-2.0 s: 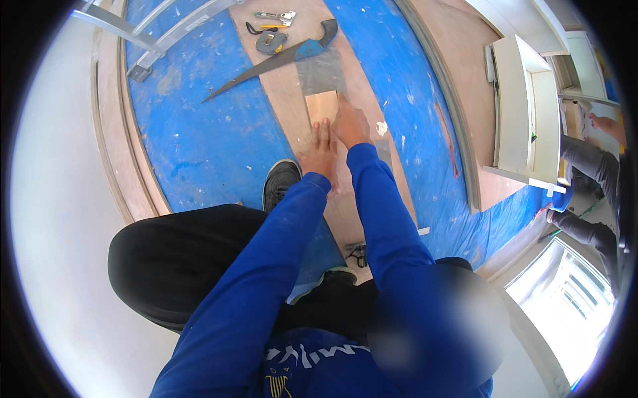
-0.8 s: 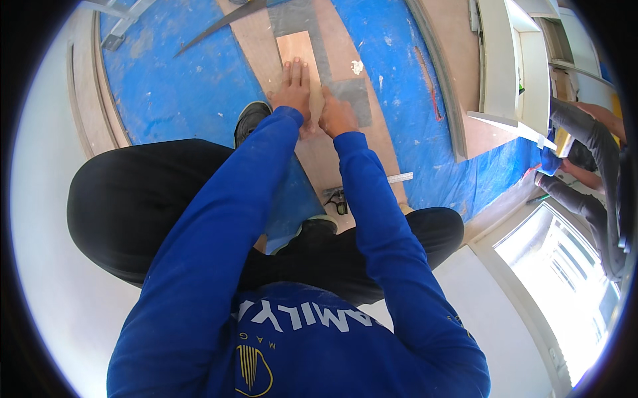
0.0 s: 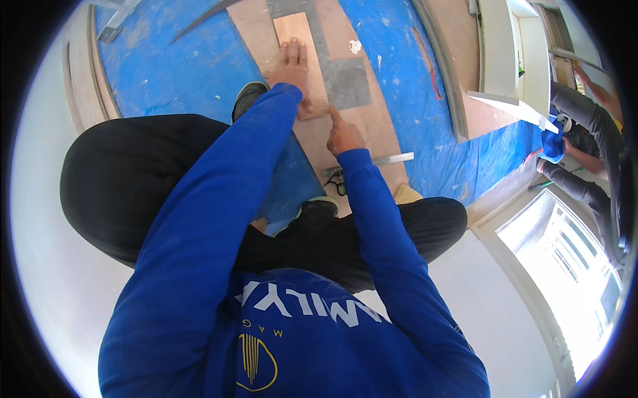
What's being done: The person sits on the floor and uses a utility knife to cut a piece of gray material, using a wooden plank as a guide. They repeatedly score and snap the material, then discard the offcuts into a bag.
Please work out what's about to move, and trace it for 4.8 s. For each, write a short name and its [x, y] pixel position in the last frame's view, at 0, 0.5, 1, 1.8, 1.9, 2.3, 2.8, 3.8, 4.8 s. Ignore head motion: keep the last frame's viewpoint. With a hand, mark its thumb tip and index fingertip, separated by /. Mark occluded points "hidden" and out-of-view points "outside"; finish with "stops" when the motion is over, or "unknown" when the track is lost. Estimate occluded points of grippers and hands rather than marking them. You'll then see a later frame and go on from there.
light wooden plank: [302, 63] [306, 63] [298, 51] [294, 47] [295, 48] [299, 54] [300, 58] [302, 63] [303, 65]
metal utility knife: [333, 115] [337, 124] [321, 46] [309, 29] [310, 29] [317, 55] [324, 78] [333, 121] [361, 74]
left hand: [306, 106]/[303, 46] [307, 106]/[304, 45] [302, 97]/[299, 46] [306, 111]/[301, 52] [305, 112]/[301, 51] [306, 109]/[302, 49] [304, 97]/[302, 46] [305, 106]/[302, 47] [300, 52]/[285, 47]
right hand: [335, 135]/[332, 110] [338, 137]/[337, 115] [319, 54]/[322, 34] [306, 42]/[310, 24] [309, 41]/[312, 27] [317, 69]/[318, 50] [325, 95]/[324, 70] [335, 138]/[333, 114] [345, 79]/[356, 84]

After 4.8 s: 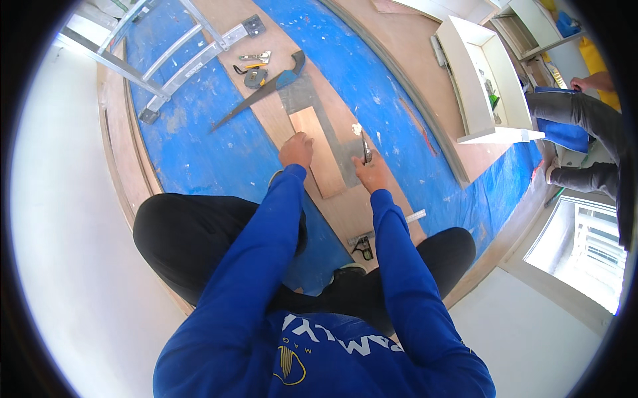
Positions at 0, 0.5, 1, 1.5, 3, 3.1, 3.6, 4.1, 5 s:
light wooden plank: [319, 152] [316, 152] [319, 152] [317, 153] [351, 164] [348, 160] [363, 169] [349, 171] [348, 170]
gray sheet of material: [330, 136] [330, 136] [327, 127] [321, 130] [376, 177] [374, 172] [364, 193] [351, 194] [351, 194]
metal utility knife: [366, 152] [337, 139] [341, 133] [339, 128] [386, 152] [383, 155] [373, 201] [380, 191] [401, 178]
left hand: [315, 141]/[303, 138] [317, 151]/[296, 159] [319, 149]/[298, 158] [314, 151]/[293, 158] [355, 154]/[348, 148] [351, 153]/[345, 143] [368, 164]/[369, 157] [371, 159]/[372, 158] [300, 180]/[302, 179]
right hand: [354, 159]/[364, 161] [320, 147]/[340, 137] [323, 146]/[348, 131] [320, 144]/[338, 138] [364, 165]/[383, 161] [358, 163]/[384, 156] [362, 186]/[361, 191] [366, 190]/[365, 196] [394, 176]/[392, 177]

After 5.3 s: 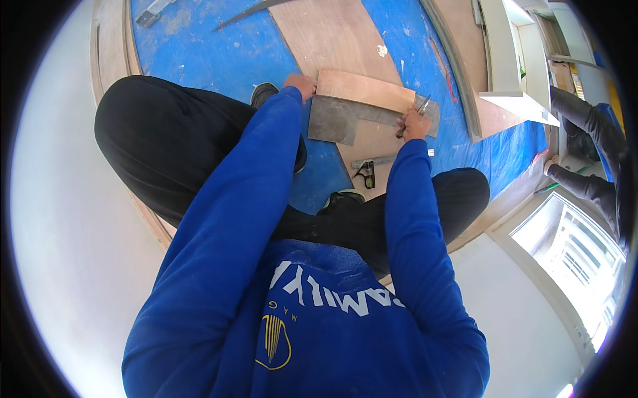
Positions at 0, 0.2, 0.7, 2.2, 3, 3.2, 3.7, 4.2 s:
light wooden plank: [366, 90] [364, 89] [364, 89] [354, 75] [342, 62] stops
metal utility knife: [418, 112] [416, 111] [417, 112] [404, 112] [392, 109] [389, 111] [386, 112] [383, 110]
left hand: [312, 88]/[317, 88] [310, 86]/[316, 87] [310, 86]/[313, 92] [309, 62]/[297, 63] [293, 44]/[281, 47] stops
right hand: [409, 106]/[410, 105] [408, 104]/[407, 103] [408, 106]/[408, 104] [397, 106]/[397, 102] [384, 101]/[383, 98] [380, 104]/[380, 102] [377, 105]/[377, 101] [375, 103]/[374, 99]

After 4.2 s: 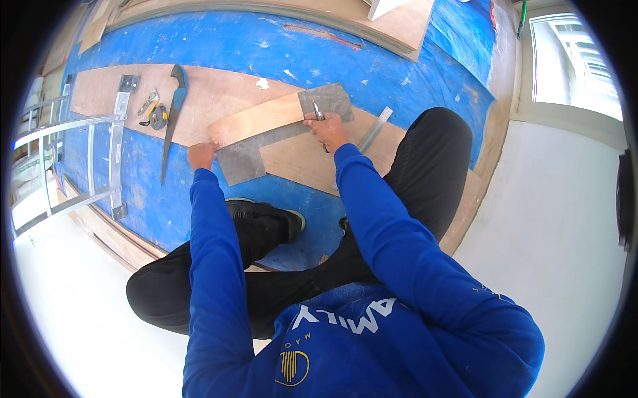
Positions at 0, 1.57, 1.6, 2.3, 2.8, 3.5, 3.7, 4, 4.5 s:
metal utility knife: [320, 118] [324, 117] [324, 117] [325, 117] [327, 116] [334, 112] [326, 112] [326, 118] [330, 119]
left hand: [215, 139]/[212, 149] [219, 139]/[215, 149] [219, 139]/[215, 148] [218, 140]/[215, 148] [221, 138]/[218, 146] [284, 101]/[281, 97] [281, 105]/[277, 99] [281, 112]/[264, 97] [289, 125]/[276, 99]
right hand: [308, 122]/[305, 118] [311, 120]/[308, 116] [311, 121]/[308, 116] [312, 120]/[309, 116] [315, 118]/[312, 116] [318, 111]/[321, 113] [309, 111]/[316, 116] [308, 117]/[317, 121] [313, 121]/[321, 123]

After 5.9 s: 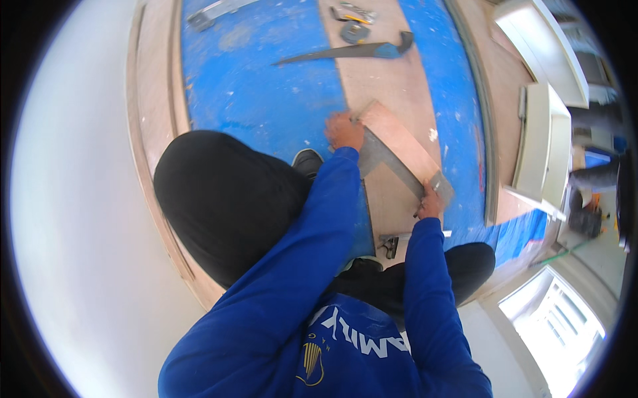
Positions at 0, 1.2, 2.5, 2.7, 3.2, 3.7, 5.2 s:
gray sheet of material: [393, 162] [411, 180] stops
metal utility knife: [433, 188] [422, 180] [421, 181] [413, 188] [437, 183] [427, 172] [414, 191]
left hand: [360, 122]/[351, 111] [427, 145]/[433, 135] stops
right hand: [427, 179]/[427, 181] [419, 180]/[419, 186] [414, 186]/[417, 191] [407, 193]/[410, 199] [431, 189]/[440, 180] [411, 184]/[431, 172] [405, 202]/[415, 189]

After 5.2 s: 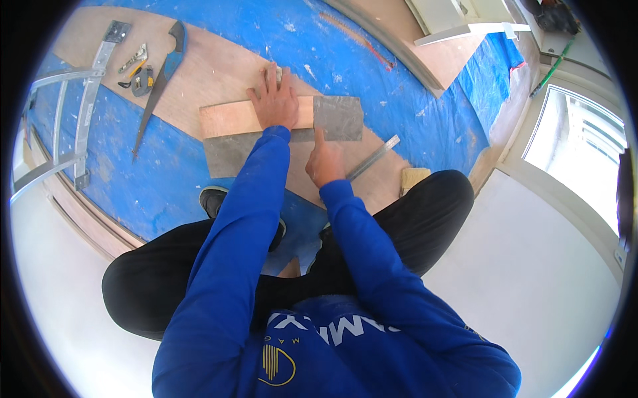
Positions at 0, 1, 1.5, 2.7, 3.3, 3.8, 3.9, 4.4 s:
metal utility knife: [317, 135] [316, 107] [316, 149] [316, 142] [322, 106] [318, 124] [318, 136] [326, 116]
right hand: [316, 154]/[318, 132] [313, 125]/[319, 99] [317, 162]/[320, 137] [314, 162]/[319, 134] [320, 120]/[324, 100] [318, 139]/[320, 122] [317, 146]/[319, 130] [325, 123]/[323, 107]

